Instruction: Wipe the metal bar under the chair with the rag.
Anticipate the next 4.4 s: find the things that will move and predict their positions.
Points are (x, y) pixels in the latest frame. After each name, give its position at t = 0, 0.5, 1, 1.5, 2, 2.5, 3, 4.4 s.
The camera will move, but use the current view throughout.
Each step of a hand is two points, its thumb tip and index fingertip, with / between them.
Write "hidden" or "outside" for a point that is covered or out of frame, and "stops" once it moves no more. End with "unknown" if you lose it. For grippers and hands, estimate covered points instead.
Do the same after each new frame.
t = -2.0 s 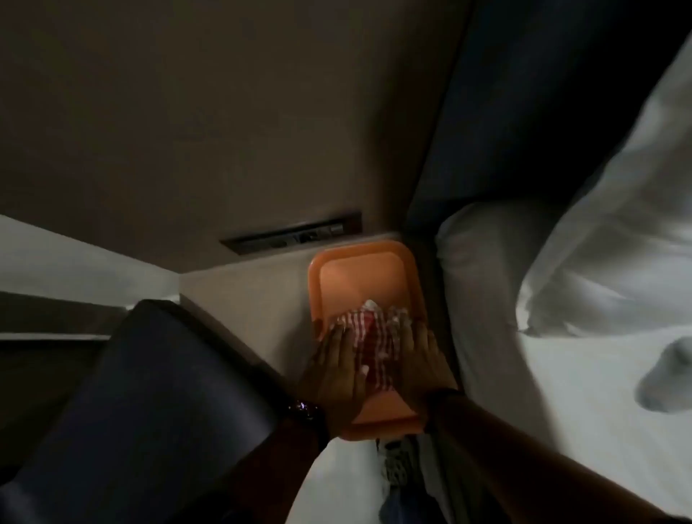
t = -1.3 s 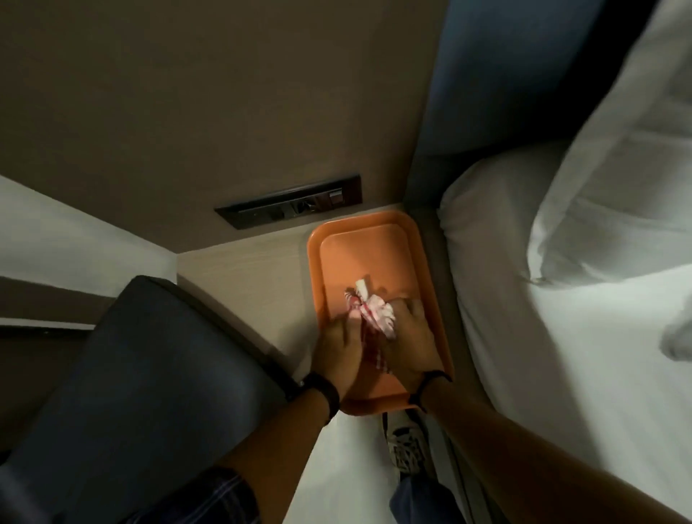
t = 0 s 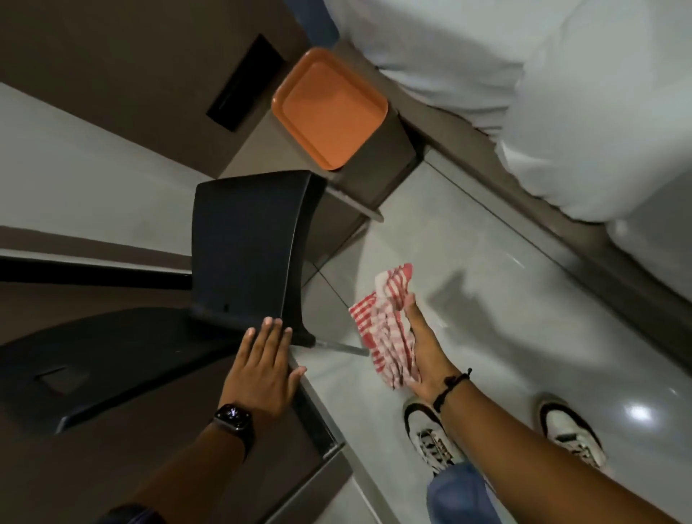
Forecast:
red and white checked rag: (387, 324) (335, 346) (344, 334) (328, 329) (315, 334) (344, 340) (326, 335) (348, 335)
left hand: (302, 362)/(280, 335) (312, 366)/(304, 334) (309, 359)/(305, 326) (311, 348)/(306, 322) (303, 348)/(306, 321) (304, 341)/(307, 316) (310, 347)/(309, 319) (308, 342)/(306, 317)
right hand: (404, 294)/(376, 302) (330, 345)/(339, 328) (345, 346)/(357, 326) (336, 333)/(333, 325) (324, 339)/(322, 322) (350, 346)/(348, 339) (320, 342)/(333, 328) (356, 344)/(346, 342)

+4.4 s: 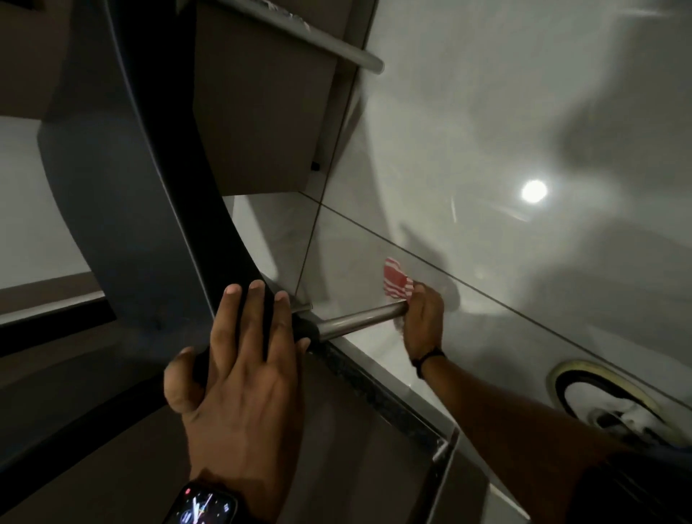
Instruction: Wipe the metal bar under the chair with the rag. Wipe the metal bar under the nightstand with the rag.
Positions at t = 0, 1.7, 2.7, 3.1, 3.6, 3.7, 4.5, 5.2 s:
red and white checked rag: (398, 283) (347, 304) (350, 224) outside outside outside (268, 2) outside
left hand: (297, 345)/(274, 293) (293, 336)/(279, 274) (261, 287)/(228, 205) outside outside outside outside outside
right hand: (416, 292)/(398, 295) (369, 313)/(358, 289) (391, 181)/(342, 213) outside outside outside/(280, 1) outside/(289, 26) outside/(251, 7)

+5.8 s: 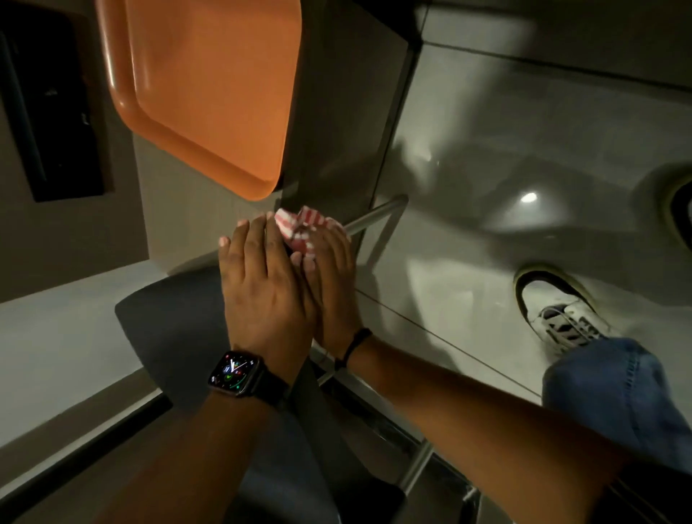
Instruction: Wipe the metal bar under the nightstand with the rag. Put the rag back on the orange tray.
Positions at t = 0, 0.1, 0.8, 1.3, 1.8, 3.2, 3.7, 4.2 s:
red and white checked rag: (303, 228) (303, 226) (324, 224) (325, 207) (332, 218) (316, 221) (159, 150) (186, 73)
left hand: (294, 253)/(265, 220) (291, 253)/(263, 218) (291, 252)/(259, 215) (282, 251)/(251, 214) (280, 252)/(251, 214) (279, 253)/(246, 212) (127, 187)/(121, 147) (200, 100)/(179, 102)
right hand: (304, 252)/(302, 225) (303, 253)/(304, 215) (302, 256)/(304, 216) (336, 220)/(330, 199) (357, 210)/(349, 208) (326, 216)/(295, 211) (102, 79)/(146, 77) (215, 96)/(162, 26)

